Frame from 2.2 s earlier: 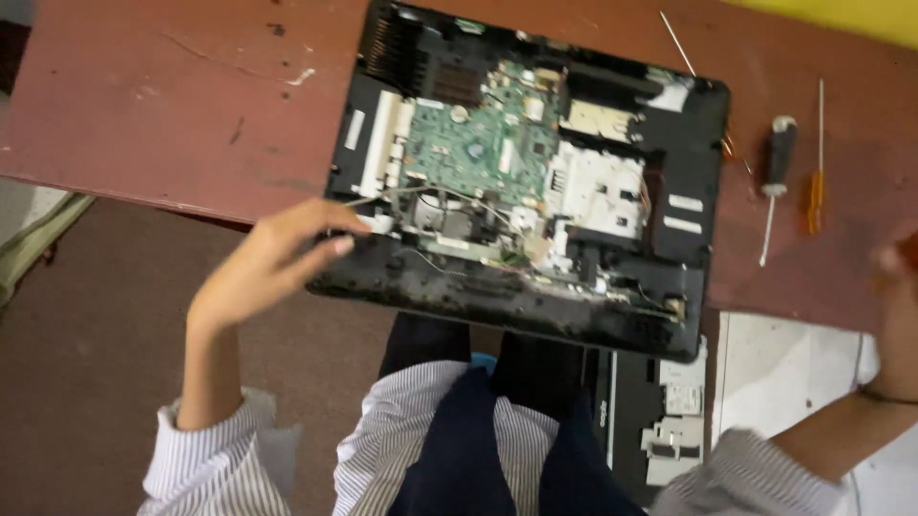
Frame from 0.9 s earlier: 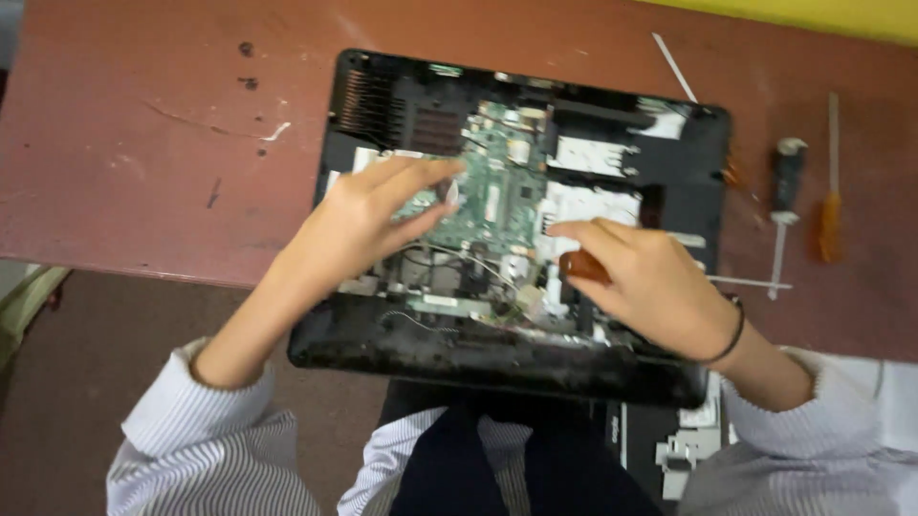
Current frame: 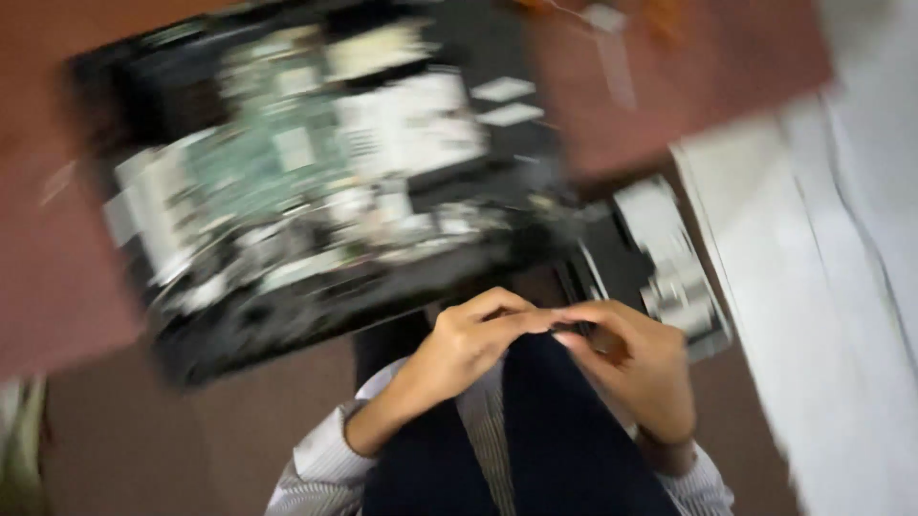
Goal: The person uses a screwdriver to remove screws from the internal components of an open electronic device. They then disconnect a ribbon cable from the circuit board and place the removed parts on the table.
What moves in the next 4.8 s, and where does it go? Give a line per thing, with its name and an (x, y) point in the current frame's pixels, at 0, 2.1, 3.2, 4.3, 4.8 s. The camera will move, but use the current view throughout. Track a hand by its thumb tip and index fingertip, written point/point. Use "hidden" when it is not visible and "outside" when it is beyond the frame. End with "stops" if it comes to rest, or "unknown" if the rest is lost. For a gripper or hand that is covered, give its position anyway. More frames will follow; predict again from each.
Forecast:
long screwdriver with orange handle: (610, 344) outside (414, 72) (372, 72) (395, 33)
left hand: (520, 332)/(554, 315) (156, 308)/(169, 294) (269, 60)/(266, 51) (247, 88)/(296, 66) (244, 98)/(286, 72)
right hand: (562, 340)/(564, 321) outside (361, 135)/(311, 101) (347, 104)/(323, 97) (352, 87)/(336, 45)

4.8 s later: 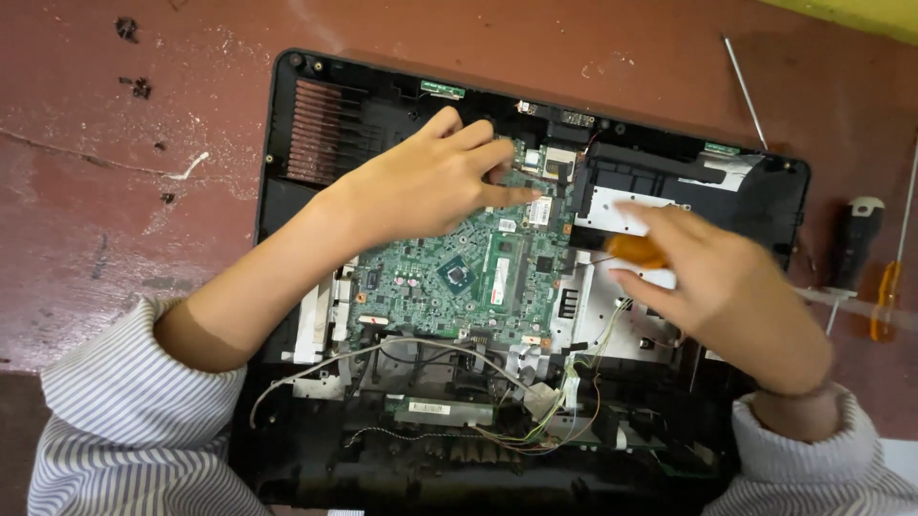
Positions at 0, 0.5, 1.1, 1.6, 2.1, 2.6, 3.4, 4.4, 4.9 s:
long screwdriver with orange handle: (717, 275) (811, 201) (717, 195) (695, 234) (695, 173) (658, 189) (675, 202) (698, 195) (690, 224)
left hand: (470, 186)/(534, 191) (467, 179)/(534, 181) (469, 178)/(538, 183) (472, 173)/(538, 178) (614, 265)/(653, 178) (707, 270)/(644, 212) (692, 255)/(661, 181) (633, 200)/(707, 135) (665, 255)/(686, 118)
right hand: (620, 276)/(620, 217) (901, 206)/outside (905, 199)/(828, 198) (835, 282)/(812, 244) (745, 157)/(716, 111) (653, 231)/(720, 157) (663, 175)/(770, 175) (811, 159)/(736, 148) (655, 178)/(896, 281)

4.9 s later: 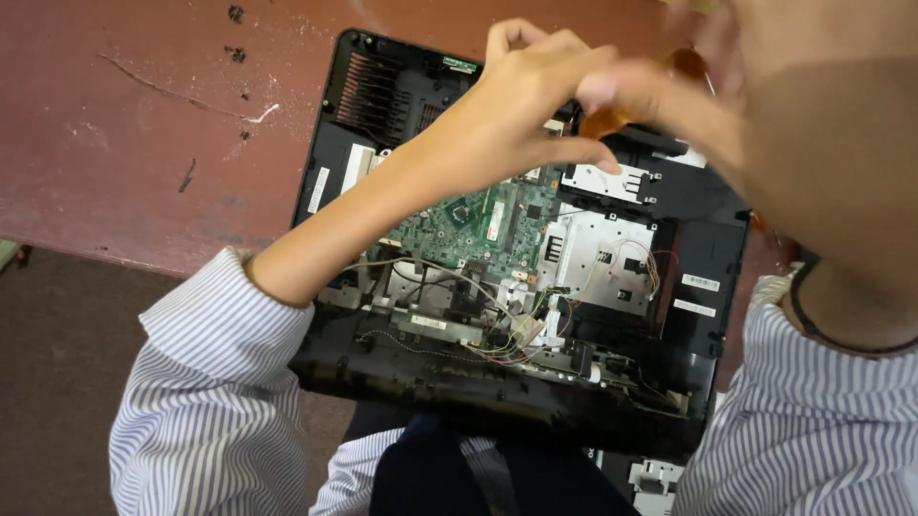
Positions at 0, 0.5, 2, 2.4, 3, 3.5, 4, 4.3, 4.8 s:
long screwdriver with orange handle: (614, 115) (609, 97) (630, 150) hidden hidden hidden (741, 299) (763, 397) outside
small wireless card with white label: (533, 163) (533, 163) (533, 163) (533, 163) (533, 163) (533, 163) (522, 158) (520, 156) (759, 515)
left hand: (617, 175)/(626, 65) (466, 127)/(510, 151) (519, 167)/(513, 175) (522, 165)/(513, 159) (251, 147)/(248, 149) (264, 109)/(271, 102) (524, 140)/(486, 144) (503, 139)/(496, 149) (720, 466)/(715, 470)
right hand: (590, 83)/(746, 144) (669, 66)/(644, 45) (747, 114)/(728, 152) unknown

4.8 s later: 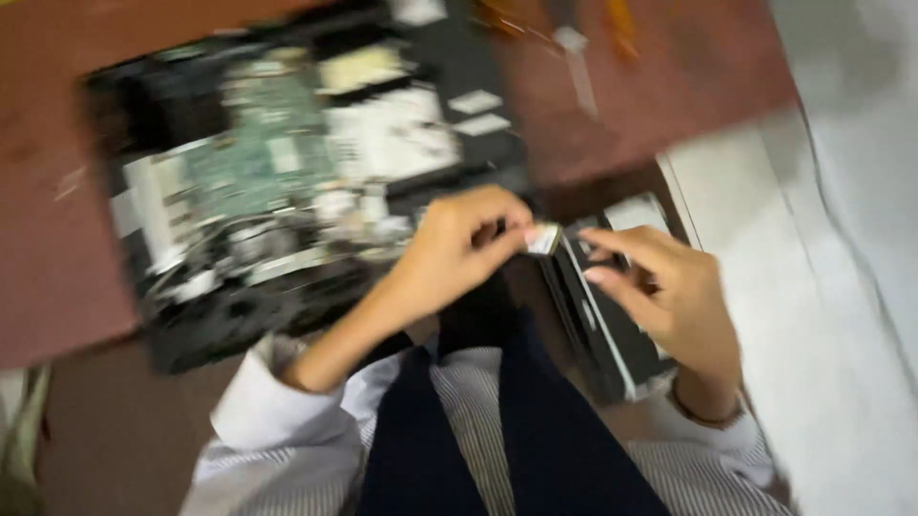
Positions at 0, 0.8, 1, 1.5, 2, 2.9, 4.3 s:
long screwdriver with orange handle: (645, 280) (593, 342) (584, 330) (614, 312) (729, 242) (348, 137) (368, 108)
small wireless card with white label: (542, 238) (587, 282) (582, 273) (588, 264) stops
left hand: (526, 227)/(525, 232) (612, 405)/(610, 415) (576, 403)/(575, 419) (540, 387)/(544, 391) (394, 384)/(413, 375) (235, 231)/(239, 221) (288, 189)/(263, 141)
right hand: (590, 272)/(586, 241) (593, 279)/(590, 282) (587, 269)/(586, 270) (610, 279)/(623, 266) (766, 201)/(758, 212) (332, 191)/(252, 181) (324, 159)/(286, 136)

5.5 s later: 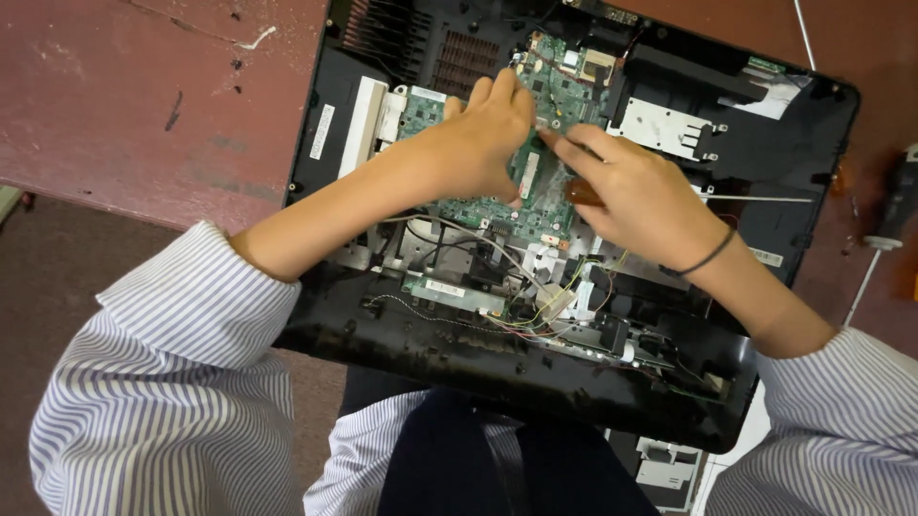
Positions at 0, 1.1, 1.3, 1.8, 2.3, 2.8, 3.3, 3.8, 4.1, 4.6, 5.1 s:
long screwdriver with orange handle: (674, 195) outside outside (573, 492) (594, 483) (615, 473) (871, 444) (820, 456) (735, 475) (633, 387) (604, 370)
green RAM stick: (529, 172) outside outside (620, 444) (626, 383) (655, 405) stops
left hand: (517, 208)/(520, 132) (713, 503)/(693, 471) outside outside outside (583, 490)/(576, 497) (422, 509)/(444, 494) (381, 345)/(387, 336) (451, 321)/(456, 309) (473, 313)/(485, 305) (473, 306)/(484, 310)
right hand: (582, 194)/(550, 134) outside outside (619, 444)/(613, 449) (621, 402)/(618, 397) (648, 429)/(652, 431) (859, 436)/(866, 422) outside/(891, 466) outside/(790, 495) (538, 353)/(539, 337) (517, 367)/(514, 347)

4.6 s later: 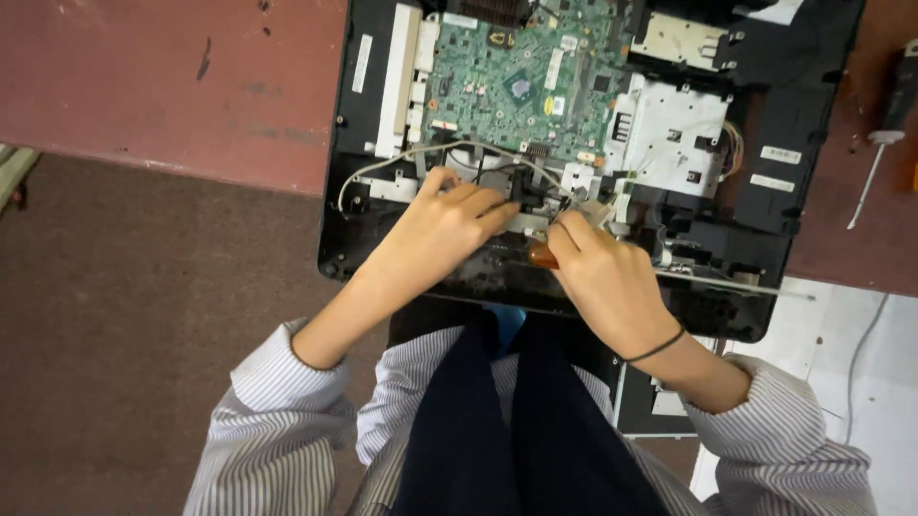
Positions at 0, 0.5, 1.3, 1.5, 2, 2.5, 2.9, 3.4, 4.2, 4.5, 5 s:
long screwdriver with orange handle: (653, 272) (623, 265) (621, 280) (640, 292) (834, 243) (733, 228) (738, 235) (733, 231) (744, 263) (718, 228) (679, 196)
thin multicolored cable with white plug: (553, 239) (553, 241) (566, 231) (559, 255) (581, 251) stops
left hand: (499, 224)/(510, 213) (499, 217)/(511, 218) (451, 167)/(444, 176) (448, 186)/(469, 183) (516, 229)/(523, 211) (495, 217)/(530, 208) (488, 215)/(531, 207) (493, 216)/(531, 207) (541, 231)/(561, 203) (659, 267)/(700, 188) (683, 235)/(649, 231)
right hand: (561, 259)/(562, 241) (542, 276)/(537, 258) (515, 287)/(507, 227) (548, 309)/(538, 246) outside/(879, 320) (893, 297)/(788, 249) (892, 294)/(797, 256) (892, 286)/(787, 250) (730, 312)/(737, 299) (733, 232)/(705, 163) (675, 237)/(724, 189)

